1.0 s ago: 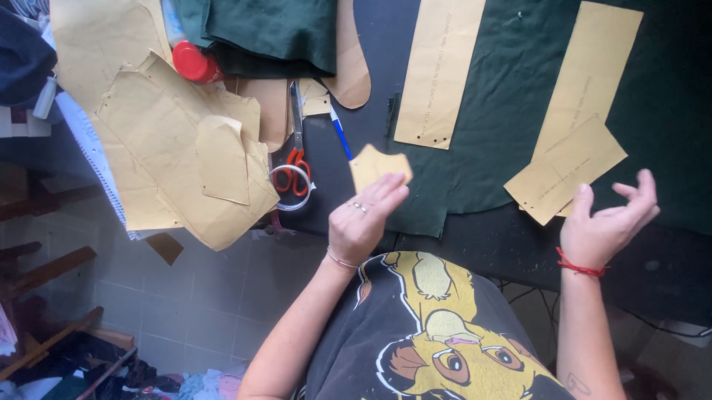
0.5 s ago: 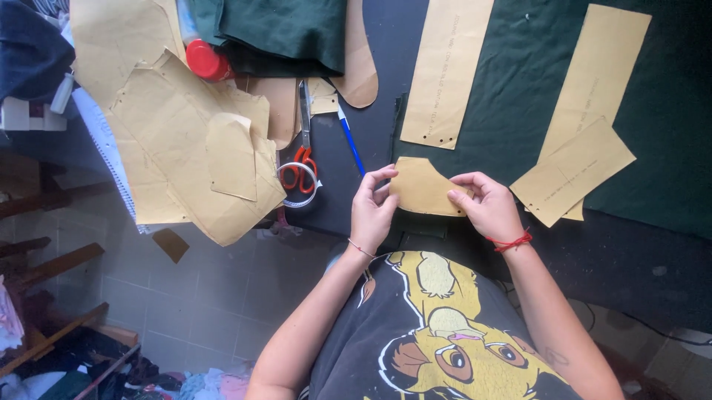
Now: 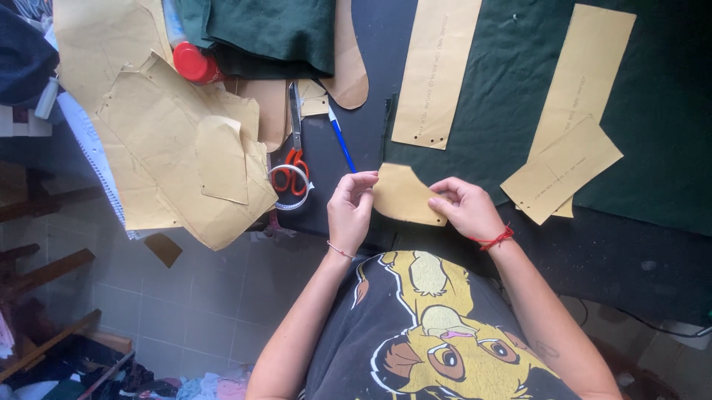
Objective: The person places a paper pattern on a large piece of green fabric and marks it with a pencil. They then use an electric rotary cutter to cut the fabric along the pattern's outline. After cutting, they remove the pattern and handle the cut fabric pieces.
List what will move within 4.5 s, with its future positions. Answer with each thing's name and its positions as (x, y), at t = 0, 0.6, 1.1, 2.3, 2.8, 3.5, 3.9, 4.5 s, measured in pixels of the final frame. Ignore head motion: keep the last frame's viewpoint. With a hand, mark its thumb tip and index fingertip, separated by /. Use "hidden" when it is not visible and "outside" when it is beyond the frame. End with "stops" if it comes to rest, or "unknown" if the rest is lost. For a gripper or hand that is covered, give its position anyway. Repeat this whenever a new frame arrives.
long rectangular paper pattern with punched holes: (435, 69) (439, 42) (442, 42) (447, 46) stops
small green marking chalk: hidden hidden hidden hidden hidden hidden (447, 145) outside
left hand: (366, 192)/(376, 181) (401, 154)/(399, 122) (401, 154)/(402, 124) (401, 114)/(415, 103) (404, 127)/(423, 107) (401, 127)/(426, 107) (397, 130)/(423, 109) (444, 79)/(470, 13)
right hand: (432, 202)/(429, 190) (460, 133)/(459, 120) (462, 136)/(460, 121) (471, 145)/(477, 133) (411, 140)/(402, 132) (395, 140)/(395, 137) (454, 151)/(450, 142) outside

